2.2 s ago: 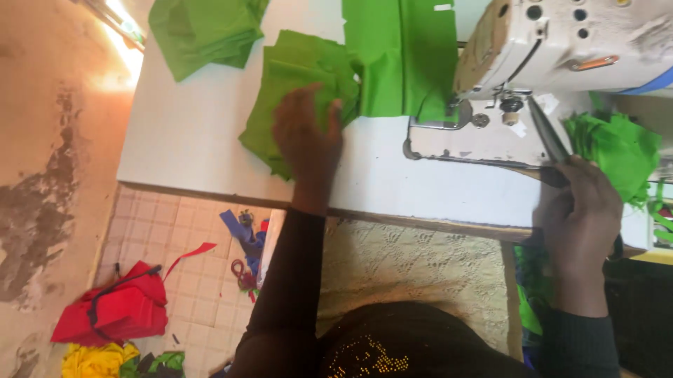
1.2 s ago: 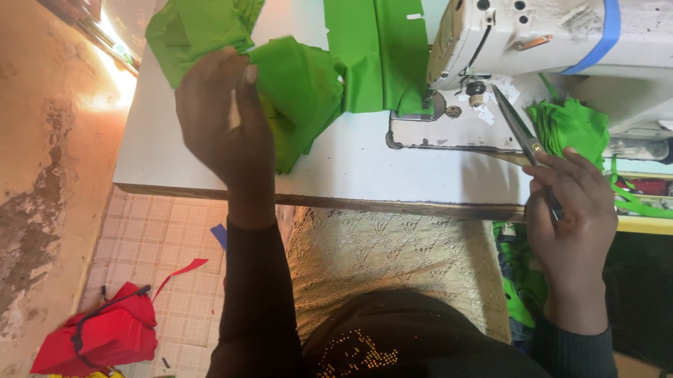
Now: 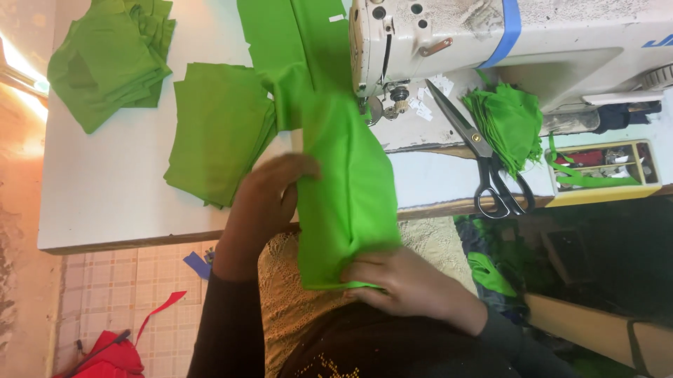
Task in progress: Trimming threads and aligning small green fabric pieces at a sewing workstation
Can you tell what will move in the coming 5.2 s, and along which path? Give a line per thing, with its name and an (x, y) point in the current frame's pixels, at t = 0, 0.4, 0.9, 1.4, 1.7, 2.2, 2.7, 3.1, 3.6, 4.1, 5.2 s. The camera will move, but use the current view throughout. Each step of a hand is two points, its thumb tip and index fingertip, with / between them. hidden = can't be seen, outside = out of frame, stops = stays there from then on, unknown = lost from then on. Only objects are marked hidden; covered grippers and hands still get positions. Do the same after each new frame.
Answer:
green fabric panel: (347, 194) (339, 209) (343, 204) (338, 206) (338, 206) (338, 206) (338, 206) (341, 204) (338, 204) (333, 192) (331, 164)
small green fabric triangle: hidden hidden hidden (487, 163) (434, 177) (412, 176) (366, 149) (363, 145) (365, 146) hidden hidden
left hand: (299, 174)/(318, 174) (344, 177)/(355, 169) (378, 188)/(387, 161) (454, 189)/(465, 156) (439, 185)/(427, 186) (405, 167)/(399, 174) (352, 151)/(357, 142) (352, 137)/(349, 127) (371, 152)/(362, 127) (362, 139)/(353, 111) (360, 132)/(342, 90)
right hand: (347, 294)/(345, 282) (388, 235)/(378, 225) (527, 156)/(518, 147) (500, 169)/(499, 163) (450, 185)/(460, 158) (434, 177)/(440, 173) (527, 123)/(537, 105) (378, 163)/(376, 154) (387, 169)/(383, 163) (573, 110)/(581, 92) (456, 137)/(451, 132)

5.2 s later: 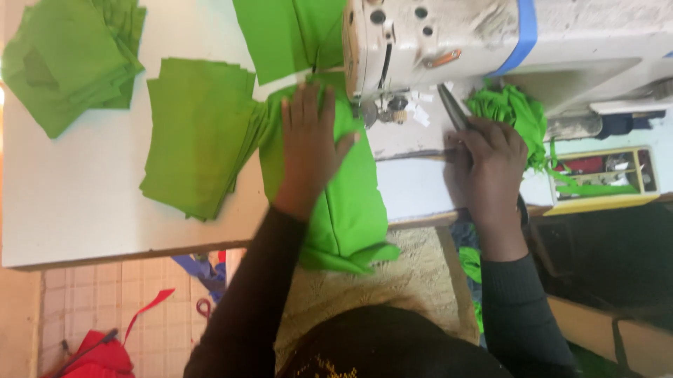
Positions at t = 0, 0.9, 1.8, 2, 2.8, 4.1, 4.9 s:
green fabric panel: (326, 173) (323, 183) (323, 183) (323, 183) (323, 183) (313, 125) (304, 122)
small white label: hidden (385, 185) (368, 191) (370, 190) (372, 186) hidden (345, 103)
left hand: (357, 138)/(337, 94) (384, 191)/(388, 177) (364, 191)/(359, 189) (364, 190)/(359, 184) (362, 186)/(355, 184) (347, 107)/(327, 81) (372, 185)/(384, 166)
right hand: (459, 146)/(454, 141) (390, 186)/(397, 183) (408, 127)/(400, 113) (441, 134)/(415, 111) (405, 146)/(397, 130) (352, 184)/(346, 159) (504, 167)/(496, 163)

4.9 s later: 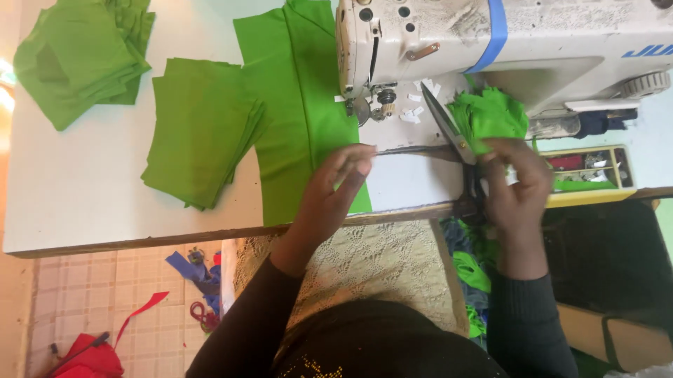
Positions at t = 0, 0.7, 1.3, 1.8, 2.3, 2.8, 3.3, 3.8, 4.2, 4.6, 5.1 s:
green fabric panel: (301, 113) (301, 113) (301, 113) (302, 109) (294, 72) (290, 58) (284, 52) (281, 39) stops
green fabric panel: hidden hidden hidden hidden hidden hidden hidden (196, 121) (200, 119) (247, 185) (382, 239)
small green fabric triangle: (484, 147) (364, 205) (348, 172) (352, 184) (345, 136) (336, 112) (332, 104) hidden hidden hidden hidden
left hand: (362, 167)/(374, 152) (360, 199)/(359, 186) (343, 182)/(344, 169) (359, 195)/(357, 177) (348, 143)/(347, 126) (342, 112)/(338, 88) (340, 115)/(334, 83) (202, 122)/(198, 117) (191, 126)/(172, 111) (241, 196)/(263, 182) (317, 211)/(332, 194)
right hand: (484, 154)/(477, 150) (374, 187)/(372, 181) (356, 155)/(353, 151) (366, 163)/(357, 162) (367, 127)/(354, 114) (563, 118)/(556, 106) (519, 124)/(519, 108) (361, 181)/(358, 168) (362, 182)/(359, 171) (360, 218)/(361, 166) (486, 256)/(469, 232)

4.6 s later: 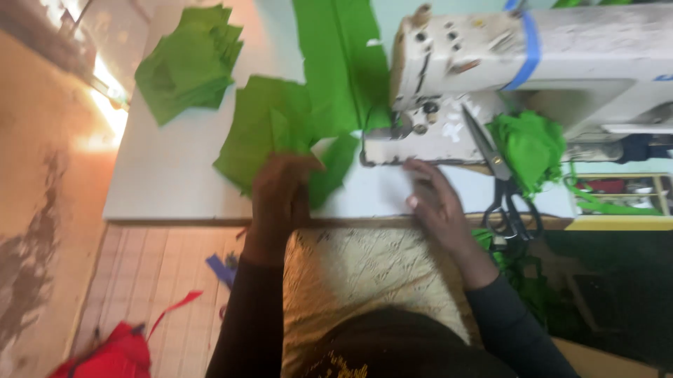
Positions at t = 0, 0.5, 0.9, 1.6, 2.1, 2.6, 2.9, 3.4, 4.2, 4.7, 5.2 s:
green fabric panel: (313, 168) (422, 228) (369, 213) (373, 220) (367, 217) (367, 217) (367, 217) (367, 217) (372, 215) (368, 210) (361, 202)
small green fabric triangle: hidden hidden hidden hidden (475, 173) (466, 187) (439, 179) (430, 182) (406, 158) (397, 149) (390, 146)
small green fabric triangle: hidden hidden hidden hidden hidden hidden (443, 183) (476, 180) hidden hidden hidden
left hand: (307, 177)/(326, 168) (365, 202)/(380, 187) (321, 177)/(347, 175) (385, 186)/(384, 177) (443, 203)/(448, 194) (458, 196)/(449, 196) (453, 195)/(446, 189) (425, 178)/(423, 164) (401, 155)/(400, 133) (405, 162)/(402, 141) (398, 156)/(390, 133)
right hand: (404, 207)/(407, 165) (520, 249)/(505, 226) (370, 301)/(356, 282) (541, 184)/(542, 184) (481, 201)/(479, 190) (484, 199)/(487, 187) (443, 207)/(454, 197) (491, 174)/(494, 174) (412, 180)/(413, 177) (467, 164)/(468, 160) (605, 132)/(602, 131)

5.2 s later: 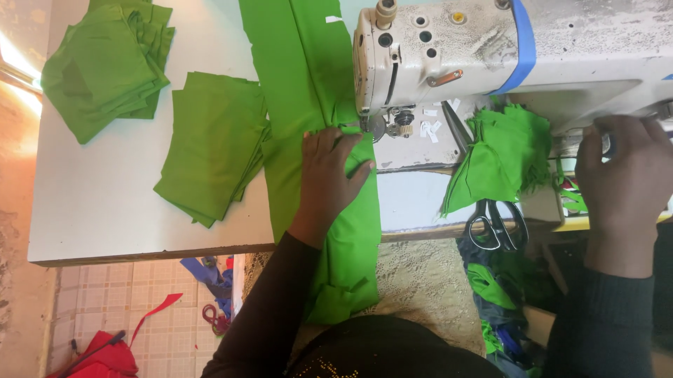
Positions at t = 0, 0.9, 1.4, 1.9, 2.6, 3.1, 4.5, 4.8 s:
green fabric panel: (331, 220) (333, 205) (331, 199) (332, 188) (332, 198) (332, 198) (325, 123) (319, 120)
left hand: (370, 163)/(359, 138) (369, 141)/(356, 114) (371, 149)/(357, 121) (369, 176)/(365, 147) (389, 228)/(396, 224) (382, 220)/(380, 218) (358, 119)/(340, 78) (380, 182)/(378, 146)
right hand: (600, 129)/(596, 128) (601, 133)/(595, 125) (598, 129)/(594, 120) (414, 115)/(412, 113) (394, 230)/(397, 226) (406, 221)/(403, 216) (420, 195)/(408, 175) (489, 186)/(502, 176)

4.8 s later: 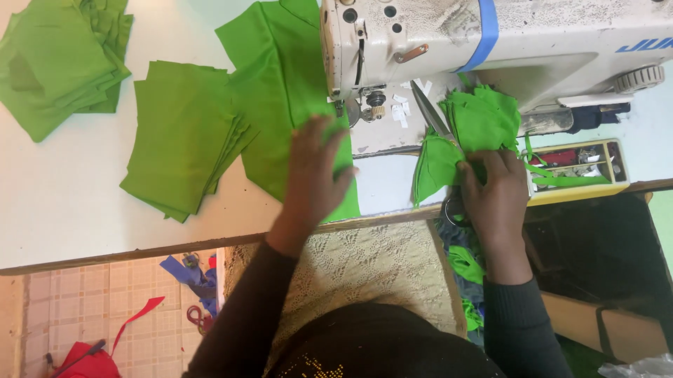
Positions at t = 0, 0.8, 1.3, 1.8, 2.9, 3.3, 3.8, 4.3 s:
green fabric panel: (292, 110) (292, 110) (292, 110) (287, 108) (270, 46) (267, 47) (262, 38) (262, 38)
small green fabric triangle: hidden (357, 215) (345, 189) (344, 190) (316, 109) (317, 113) hidden hidden
left hand: (355, 169)/(350, 132) (341, 211)/(339, 205) (347, 203)/(348, 183) (346, 206)/(347, 184) (327, 117)/(323, 110) (324, 119)/(319, 104) (176, 134)/(170, 126) (160, 134)/(147, 133)
right hand: (461, 167)/(473, 157) (370, 200)/(368, 192) (344, 167)/(343, 162) (359, 178)/(352, 175) (544, 126)/(540, 116) (546, 120)/(552, 101) (327, 231)/(315, 217) (328, 237)/(316, 217)

